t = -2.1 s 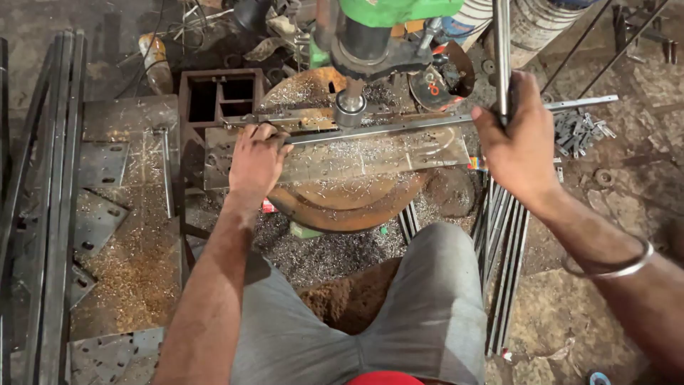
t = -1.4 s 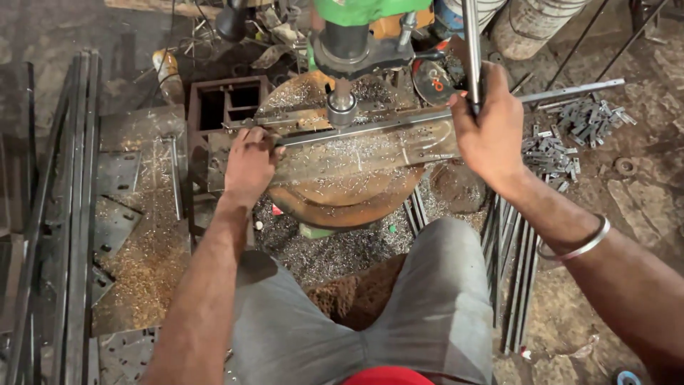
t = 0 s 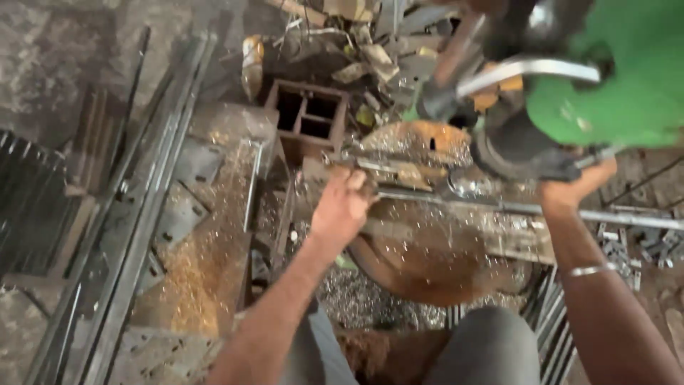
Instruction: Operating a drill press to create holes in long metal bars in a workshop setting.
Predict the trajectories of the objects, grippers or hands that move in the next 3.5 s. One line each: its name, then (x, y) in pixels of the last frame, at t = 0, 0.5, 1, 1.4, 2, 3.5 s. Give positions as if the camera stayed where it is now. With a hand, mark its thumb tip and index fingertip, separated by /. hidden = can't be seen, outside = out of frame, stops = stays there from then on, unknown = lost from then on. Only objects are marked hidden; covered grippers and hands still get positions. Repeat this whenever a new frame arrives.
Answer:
long square metal bar: (534, 210) (528, 204) (521, 199) (517, 196) (547, 201) (541, 204)
left hand: (369, 200)/(370, 188) (380, 228)/(385, 212) (360, 206)/(366, 184) (360, 184)/(360, 174) (367, 186)/(362, 175) (364, 186)/(355, 176)
right hand: (611, 151)/(595, 147) (557, 80)/(544, 77) (530, 77)/(520, 79) (561, 124)/(551, 126) (550, 110)/(557, 110) (533, 146)/(536, 149)

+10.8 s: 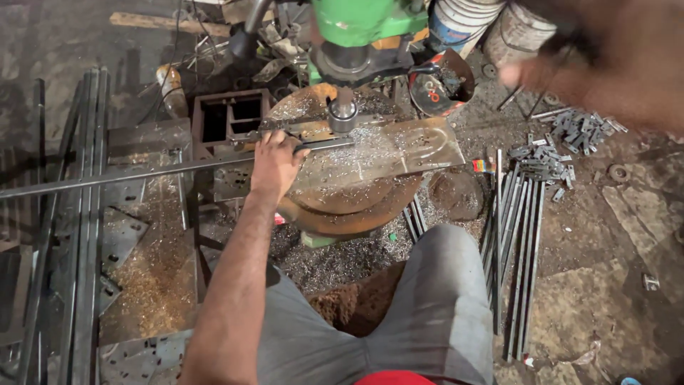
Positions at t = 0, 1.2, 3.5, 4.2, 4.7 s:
long square metal bar: (162, 171) (156, 169) (187, 171) (129, 173) (140, 174)
drill press feed handle: hidden (459, 52) hidden (452, 48) (436, 31)

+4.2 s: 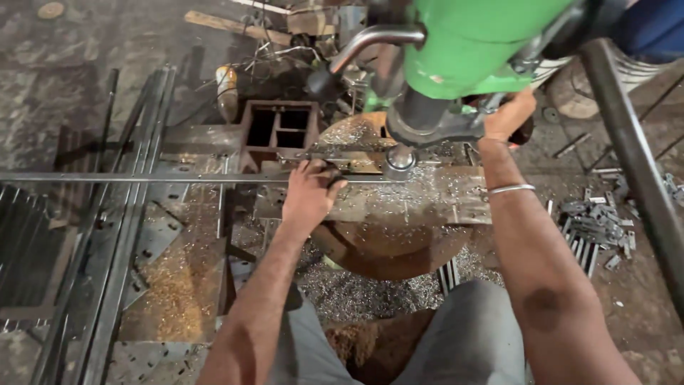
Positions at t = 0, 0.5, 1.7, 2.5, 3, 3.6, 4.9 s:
long square metal bar: (184, 178) (193, 180) (287, 205) (359, 219) (499, 289) (626, 354) (522, 274)
drill press feed handle: (524, 91) (510, 73) outside hidden hidden hidden hidden
left hand: (345, 182)/(337, 173) (345, 183)/(335, 173) (380, 218)/(371, 185) (433, 242)/(429, 229) (395, 294)/(396, 271) (250, 298)/(227, 279) (142, 306)/(126, 312)
right hand: (495, 84)/(502, 83) (491, 70)/(493, 63) outside (482, 242)/(504, 226) unknown

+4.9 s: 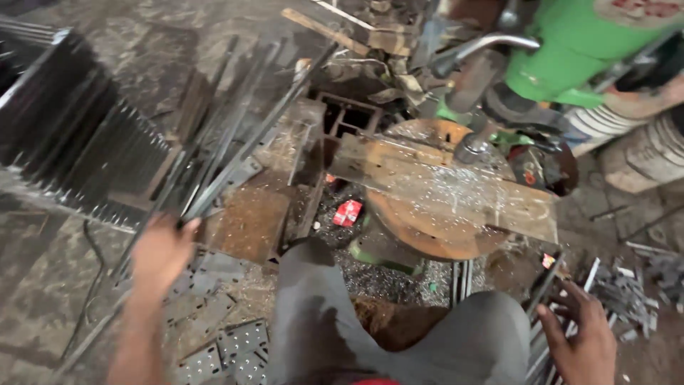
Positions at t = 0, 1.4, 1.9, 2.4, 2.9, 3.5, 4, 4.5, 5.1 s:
long square metal bar: (201, 205) (298, 146) (305, 132) (312, 133) (307, 133) (307, 131) (301, 128) stops
drill press feed handle: hidden hidden hidden hidden (655, 139) (641, 140) (634, 137) (619, 136) (582, 127)
left hand: (194, 222)/(177, 226) (429, 172)/(421, 161) (412, 169)/(407, 161) (418, 169)/(409, 161) (417, 170)/(409, 160) (417, 169)/(408, 160) (417, 169)/(408, 160) (406, 164)/(402, 156) (404, 165)/(402, 156)

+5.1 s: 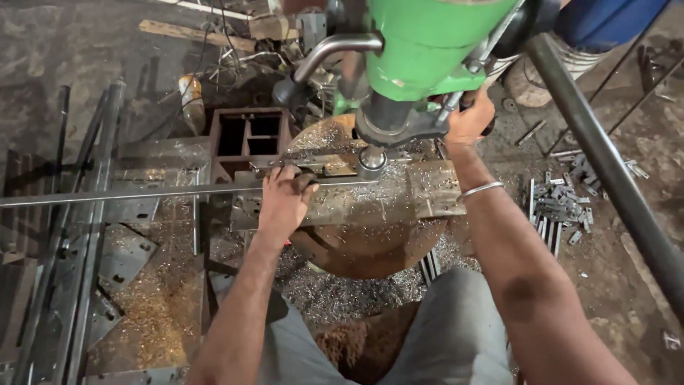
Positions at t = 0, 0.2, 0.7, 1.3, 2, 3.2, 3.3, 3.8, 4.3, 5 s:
long square metal bar: (180, 191) (182, 194) (180, 196) (171, 198) (187, 196) (196, 198) (200, 199) (231, 201) (240, 197) (224, 203)
drill press feed handle: (476, 91) (475, 89) (476, 96) (472, 94) (496, 96) (609, 33) (609, 35) (617, 51) (630, 78) (562, 118)
left hand: (316, 188)/(311, 178) (311, 189)/(305, 176) (304, 192)/(295, 184) (303, 193)/(295, 189) (306, 192)/(300, 182) (339, 189)/(316, 168) (347, 189)/(320, 164) (306, 198)/(301, 190) (310, 194)/(301, 185) (312, 196)/(305, 188)
right hand: (452, 89)/(466, 86) (449, 89)/(461, 85) (454, 85)/(460, 90) (452, 81)/(458, 83) (462, 137)/(471, 130) outside unknown

